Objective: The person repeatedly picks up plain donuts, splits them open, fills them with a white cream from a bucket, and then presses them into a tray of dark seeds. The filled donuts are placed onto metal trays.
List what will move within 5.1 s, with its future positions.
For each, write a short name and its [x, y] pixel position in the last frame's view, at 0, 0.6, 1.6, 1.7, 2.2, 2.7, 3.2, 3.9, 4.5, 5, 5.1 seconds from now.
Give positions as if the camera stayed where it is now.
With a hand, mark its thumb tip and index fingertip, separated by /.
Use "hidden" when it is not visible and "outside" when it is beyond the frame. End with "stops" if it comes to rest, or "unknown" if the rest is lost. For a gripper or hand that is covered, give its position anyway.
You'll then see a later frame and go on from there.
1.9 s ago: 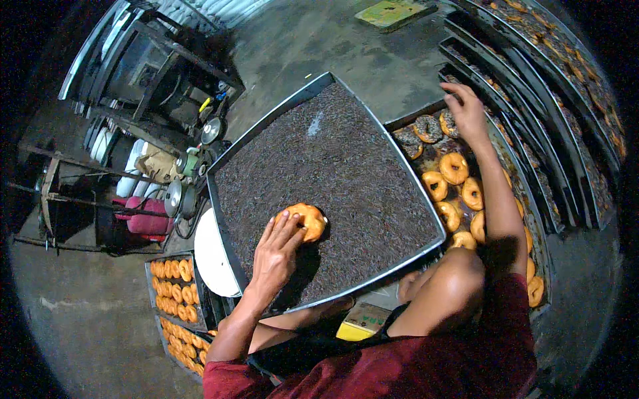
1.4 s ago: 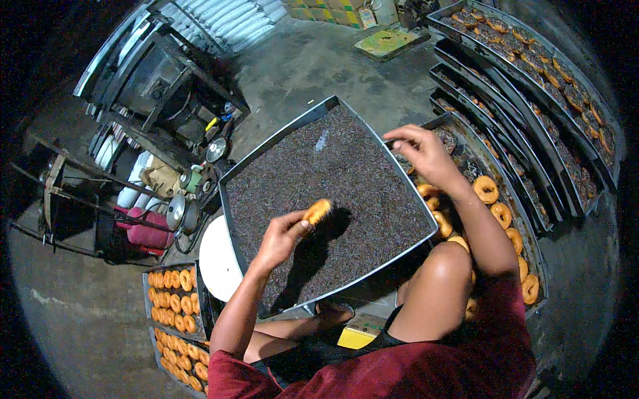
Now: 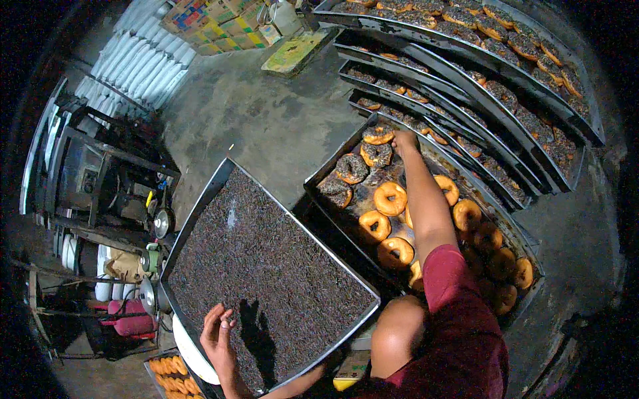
ring donut: [379, 134] [409, 157] stops
ring donut: [390, 199] [388, 197] [162, 380] [174, 387] [193, 345] [162, 351] [173, 358] [278, 309] [266, 272] [363, 209] [362, 208]
ring donut: [374, 226] [374, 226] [246, 289] [229, 312] [202, 344] [199, 322] [224, 302] [284, 299] [274, 304] [238, 305] [236, 291]
left hand: [224, 320]/[221, 308] [224, 334]/[220, 322] [182, 367]/[181, 345] [181, 375]/[177, 355] [189, 372]/[176, 364] [176, 363]/[170, 345] [187, 358]/[183, 334] [266, 348]/[250, 333] [268, 342]/[268, 332] [227, 325]/[230, 315] [217, 310]/[224, 301]
right hand: [394, 129]/[395, 134] [393, 192]/[399, 179] [190, 371]/[165, 354] [199, 386]/[174, 366] [197, 344]/[192, 336] [167, 347]/[151, 324] [197, 362]/[166, 345] [285, 303]/[274, 290] [293, 271]/[284, 258] [366, 197]/[363, 200] [363, 195]/[363, 198]

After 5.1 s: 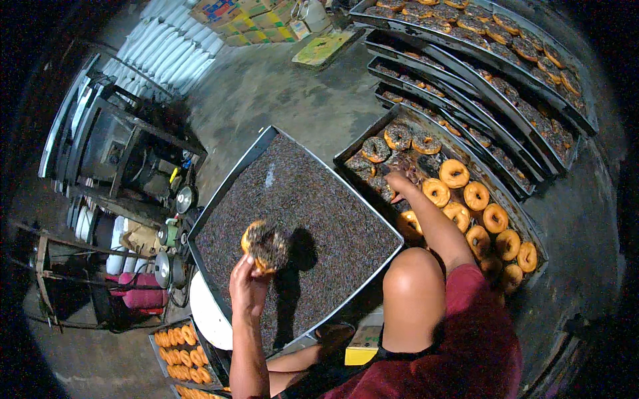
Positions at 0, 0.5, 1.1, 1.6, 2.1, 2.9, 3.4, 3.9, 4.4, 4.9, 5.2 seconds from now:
ring donut: [265, 247] [343, 165] [398, 166] stops
ring donut: [454, 174] [454, 174] [457, 174] [428, 187] [213, 330] [186, 324] [184, 305] [174, 348] [201, 326] [295, 279] [293, 268]
ring donut: [435, 193] [435, 193] [435, 193] [374, 225] [280, 268] [210, 344] [219, 312] [209, 318] [230, 297] [271, 296] [299, 298]
left hand: [249, 257]/[257, 250] [316, 169]/[328, 165] [270, 281]/[270, 268] [272, 295]/[272, 282] [239, 294]/[260, 262] [201, 355]/[192, 343] [219, 318]/[206, 310] [194, 333]/[193, 310] [218, 314]/[214, 291] [278, 313]/[254, 294] [296, 315]/[292, 304]
right hand: [384, 176]/[384, 179] [363, 147]/[350, 149] [425, 163]/[431, 152] [429, 203]/[429, 169] [279, 292]/[239, 261] [205, 310]/[189, 300] [191, 283]/[190, 276] [206, 329]/[178, 310] [239, 314]/[211, 298] [310, 271]/[304, 260] [305, 259]/[304, 252]

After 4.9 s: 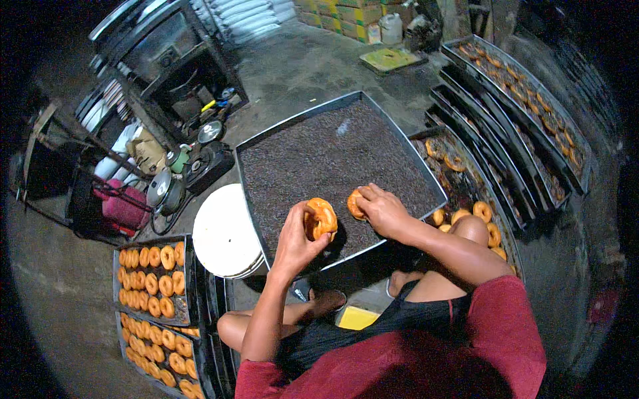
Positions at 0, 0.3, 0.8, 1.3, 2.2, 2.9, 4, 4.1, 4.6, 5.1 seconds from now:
ring donut: [358, 203] [360, 193] [456, 180] [444, 190] stops
ring donut: [319, 218] [337, 233] [327, 227] [326, 227] [462, 180] stops
ring donut: hidden hidden [461, 223] [461, 223] [461, 223] [459, 218] [213, 257] [213, 254] [217, 219] [225, 219]
ring donut: [436, 211] [436, 211] [436, 211] [436, 211] [436, 211] hidden [246, 248] [240, 253] [210, 234] [242, 222]
left hand: [326, 233]/[312, 207] [333, 246]/[334, 233] [327, 245]/[330, 235] [320, 241]/[324, 233] [370, 180]/[358, 160] [333, 207]/[332, 196] [205, 256]/[221, 238] [201, 260]/[215, 245] [209, 244]/[193, 235] [213, 234]/[215, 214]
right hand: [362, 207]/[359, 197] [365, 194]/[364, 190] [462, 175]/[460, 172] [452, 172]/[450, 171] [469, 181]/[468, 178] [456, 221]/[465, 222] [234, 261]/[216, 232] [228, 249]/[205, 227] [225, 220]/[217, 209] [247, 223]/[229, 198]

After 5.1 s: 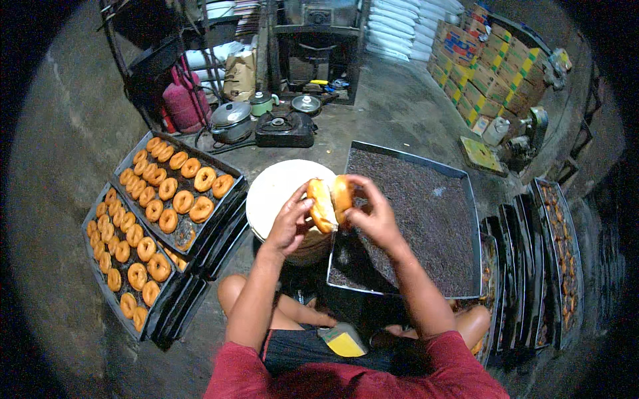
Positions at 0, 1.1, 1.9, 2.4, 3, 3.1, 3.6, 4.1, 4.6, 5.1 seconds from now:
ring donut: [342, 199] [398, 260] [468, 295] [443, 290] [458, 290] stops
ring donut: [321, 205] [363, 262] [356, 245] [448, 238] [477, 290] [467, 305] stops
ring donut: [480, 321] [480, 321] [480, 321] [480, 321] [480, 321] [480, 321] [483, 327] [507, 269] [352, 214] [301, 202]
ring donut: [474, 343] [474, 343] [474, 343] [474, 343] [474, 343] [474, 343] [484, 318] [499, 265] [335, 221] [276, 209]
left hand: [305, 200]/[310, 183] [363, 276]/[368, 265] [357, 250]/[357, 245] [447, 225]/[446, 227] [488, 261]/[486, 247] [479, 261]/[478, 247] [428, 264]/[432, 255] [456, 248]/[468, 254] [316, 208]/[335, 197] [278, 211]/[268, 193]
right hand: [350, 215]/[348, 183] [402, 270]/[402, 262] [472, 294]/[470, 292] [451, 291]/[445, 296] [483, 300]/[482, 295] [472, 310]/[471, 309] [470, 328]/[485, 326] [485, 282]/[506, 258] [351, 220]/[353, 196] [302, 202]/[302, 191]

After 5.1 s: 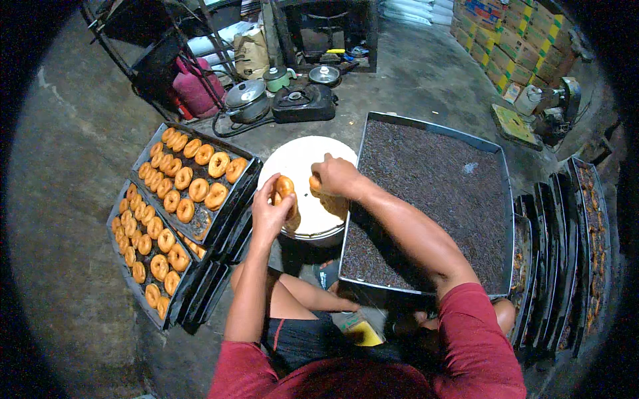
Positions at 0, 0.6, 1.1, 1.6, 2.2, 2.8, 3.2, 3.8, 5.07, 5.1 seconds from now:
ring donut: [316, 184] [370, 194] [443, 227] [472, 232] [460, 258] [512, 307] [511, 301] stops
ring donut: [286, 195] [340, 185] [415, 200] [452, 204] [431, 260] [426, 256] [463, 222] [518, 274] hidden hidden
ring donut: [481, 336] [481, 336] [481, 336] [481, 336] [481, 336] [481, 336] [481, 336] hidden [517, 294] [507, 288]
ring donut: [483, 314] [483, 314] [483, 314] [483, 314] [483, 314] [483, 314] [483, 314] [483, 314] [524, 271] [512, 265]
left hand: [289, 196]/[278, 176] [331, 183]/[335, 159] [412, 201]/[403, 175] [444, 222]/[447, 189] [416, 270]/[424, 264] [410, 267]/[417, 261] [449, 215]/[446, 209] [520, 245]/[517, 235] [483, 248]/[489, 243] [481, 243]/[494, 241]
right hand: [317, 183]/[317, 170] [375, 203]/[375, 164] [449, 221]/[449, 192] [482, 229]/[477, 204] [462, 267]/[462, 264] [516, 311]/[514, 307] [511, 309]/[509, 310] [524, 287]/[525, 279] [533, 290]/[535, 277] [524, 282]/[528, 267]

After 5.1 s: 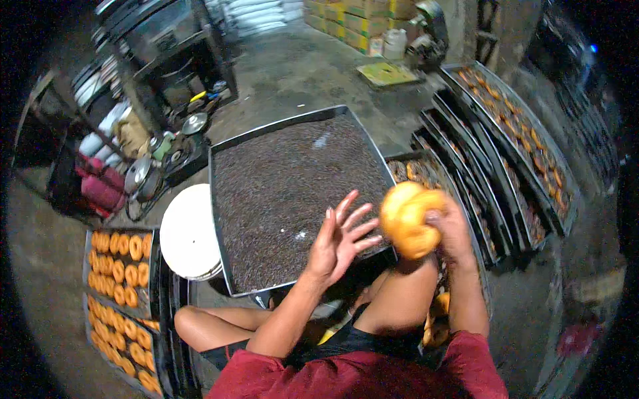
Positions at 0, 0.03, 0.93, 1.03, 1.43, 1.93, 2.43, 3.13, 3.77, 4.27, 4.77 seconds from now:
ring donut: [417, 227] [393, 230] [193, 241] [195, 238] [207, 198] [233, 218] [294, 202] [296, 188] [433, 244] [409, 253] [407, 253]
ring donut: [399, 204] [370, 208] [160, 265] [159, 262] [182, 234] [227, 236] [254, 229] [260, 217] [266, 229] [268, 229] [393, 177]
left hand: [332, 208]/[349, 199] [325, 206]/[351, 195] [157, 262]/[151, 253] [162, 259]/[150, 251] [191, 236]/[179, 224] [209, 229]/[221, 214] [265, 236]/[248, 211] [263, 228]/[259, 214] [260, 243]/[266, 230] [261, 238]/[265, 227] [372, 172]/[378, 170]
right hand: [438, 214]/[437, 200] [415, 213]/[415, 196] [194, 239]/[185, 229] [197, 240]/[190, 228] [204, 194]/[199, 178] [232, 246]/[219, 210] [295, 210]/[295, 186] [298, 195]/[297, 189] [447, 245]/[443, 243] [425, 251]/[425, 250] [412, 181]/[399, 170]

